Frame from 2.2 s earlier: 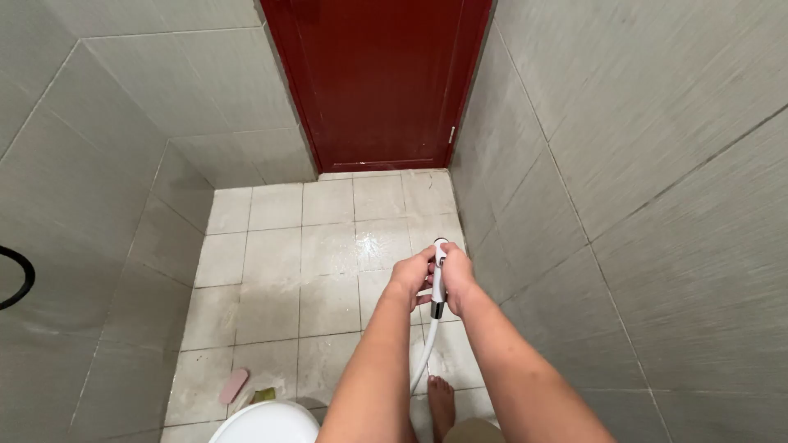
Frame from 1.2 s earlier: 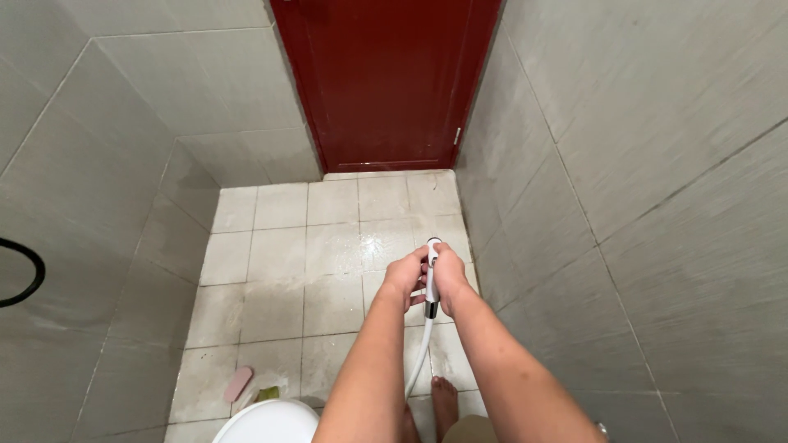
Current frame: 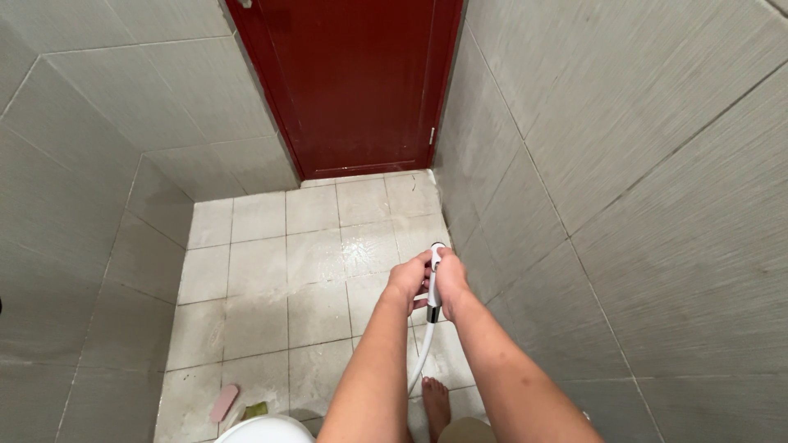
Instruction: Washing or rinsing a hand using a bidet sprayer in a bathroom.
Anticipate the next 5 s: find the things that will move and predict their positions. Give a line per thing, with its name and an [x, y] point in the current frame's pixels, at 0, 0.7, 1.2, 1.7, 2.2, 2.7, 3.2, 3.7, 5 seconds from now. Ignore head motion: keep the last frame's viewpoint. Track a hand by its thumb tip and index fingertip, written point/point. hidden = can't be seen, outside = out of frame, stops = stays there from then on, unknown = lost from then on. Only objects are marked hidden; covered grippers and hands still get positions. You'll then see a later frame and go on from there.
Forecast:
white bidet sprayer: [435, 282] [399, 284] [384, 288] [376, 292] [368, 292] [363, 293] [377, 290] [404, 290] [413, 295]
left hand: [431, 252]/[432, 270] [391, 253]/[394, 271] [373, 260]/[376, 278] [363, 263]/[367, 282] [353, 265]/[362, 277] [348, 266]/[356, 277] [362, 261]/[371, 274] [394, 260]/[401, 275] [405, 253]/[412, 255]
right hand: [440, 249]/[426, 261] [400, 249]/[388, 266] [381, 255]/[369, 271] [370, 258]/[360, 274] [363, 259]/[352, 276] [356, 259]/[346, 276] [370, 255]/[359, 273] [402, 255]/[390, 270] [411, 260]/[403, 278]

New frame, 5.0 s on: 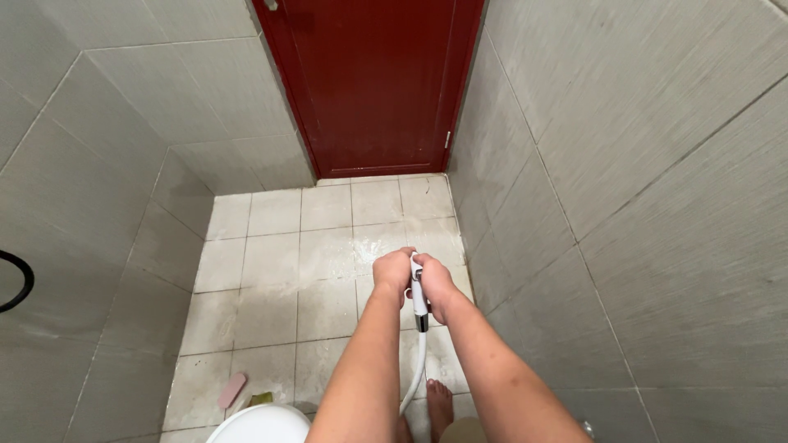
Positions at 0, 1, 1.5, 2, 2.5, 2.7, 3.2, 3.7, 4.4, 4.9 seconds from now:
white bidet sprayer: [417, 292] [435, 289] [435, 289] [435, 287] [433, 287] [431, 286] stops
left hand: [411, 250]/[418, 252] [431, 258]/[434, 269] [432, 258]/[436, 266] [432, 256]/[437, 265] [429, 256]/[433, 267] stops
right hand: [416, 257]/[408, 275] [440, 252]/[425, 268] [441, 253]/[425, 270] [442, 251]/[425, 273] [438, 251]/[422, 269] [436, 250]/[421, 268] [438, 252]/[423, 273] [435, 251]/[420, 272] stops

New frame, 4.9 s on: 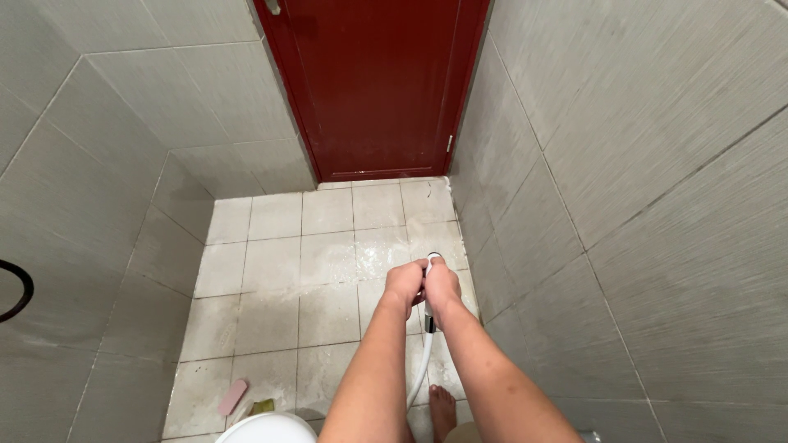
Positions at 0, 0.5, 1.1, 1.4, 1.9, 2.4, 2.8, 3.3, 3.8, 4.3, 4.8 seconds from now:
left hand: [427, 263]/[430, 271] [414, 264]/[417, 274] [411, 265]/[415, 275] [412, 264]/[415, 275] [413, 264]/[416, 275] [413, 263]/[417, 274] [416, 267]/[419, 276] [421, 268]/[425, 277] [422, 269]/[424, 277] [424, 265]/[427, 274] [417, 264]/[420, 274]
right hand: [435, 256]/[418, 276] [422, 259]/[409, 274] [419, 260]/[407, 275] [419, 258]/[408, 273] [420, 257]/[408, 273] [420, 257]/[406, 272] [423, 261]/[410, 276] [429, 265]/[417, 279] [429, 266]/[417, 280] [433, 260]/[423, 278] [426, 260]/[414, 281]

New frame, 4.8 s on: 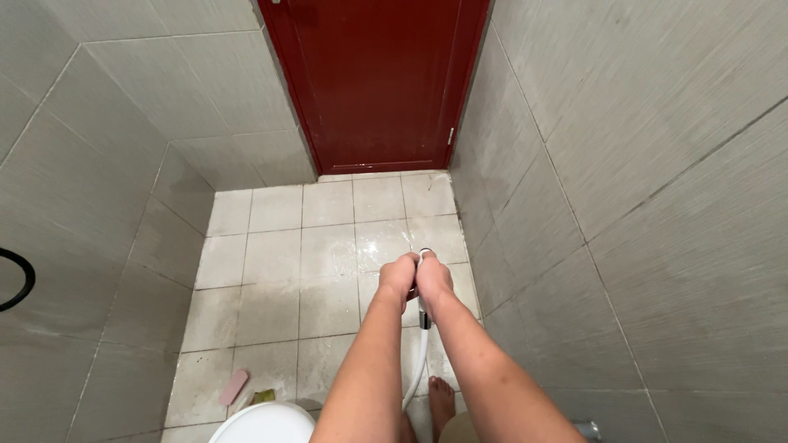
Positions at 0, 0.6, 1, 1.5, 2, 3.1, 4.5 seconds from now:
white bidet sprayer: [421, 289] [418, 289] [415, 288] [409, 287] [425, 285] [433, 280] [369, 294]
left hand: [416, 256]/[420, 266] [412, 257]/[416, 267] [403, 255]/[409, 269] [396, 255]/[403, 267] [420, 255]/[423, 265] [429, 251]/[433, 260] [355, 265]/[361, 278]
right hand: [426, 252]/[414, 272] [423, 253]/[410, 274] [415, 252]/[401, 269] [410, 252]/[398, 270] [431, 249]/[417, 270] [442, 246]/[429, 263] [365, 260]/[356, 281]

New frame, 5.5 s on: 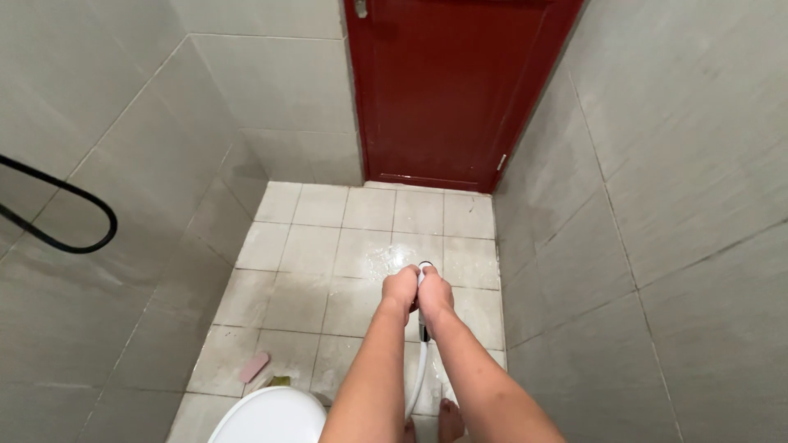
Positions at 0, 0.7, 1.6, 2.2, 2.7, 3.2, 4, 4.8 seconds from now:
white bidet sprayer: [421, 300] [450, 302] [432, 307] [419, 313] [432, 319] [426, 319] [445, 323] [452, 324]
left hand: [415, 270]/[419, 280] [447, 270]/[450, 281] [427, 274]/[431, 287] [410, 280]/[414, 292] [426, 285]/[431, 298] [416, 281]/[420, 301] [445, 288]/[448, 301] [457, 287]/[459, 300]
right hand: [427, 265]/[416, 287] [460, 266]/[444, 285] [437, 271]/[423, 290] [420, 278]/[408, 299] [436, 282]/[422, 298] [428, 282]/[413, 298] [456, 286]/[439, 300] [472, 289]/[452, 302]

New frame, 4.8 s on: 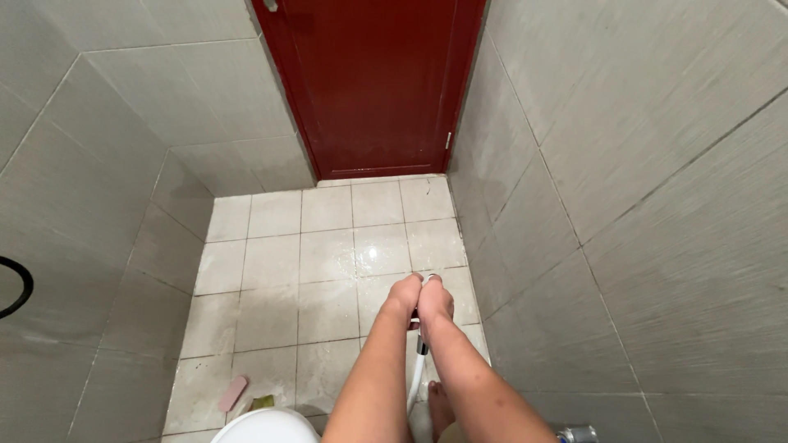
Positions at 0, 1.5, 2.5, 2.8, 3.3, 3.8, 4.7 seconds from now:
white bidet sprayer: [421, 315] [421, 304] [424, 303] [420, 304] [405, 306] [369, 315] [314, 337]
left hand: [421, 276]/[426, 289] [418, 271]/[422, 282] [422, 270]/[425, 281] [418, 271]/[422, 281] [397, 272]/[404, 285] [355, 281]/[364, 295] [290, 308]/[308, 316]
right hand: [434, 277]/[417, 293] [430, 268]/[414, 285] [434, 268]/[420, 284] [430, 268]/[415, 284] [408, 271]/[395, 287] [363, 281]/[355, 305] [296, 307]/[290, 321]

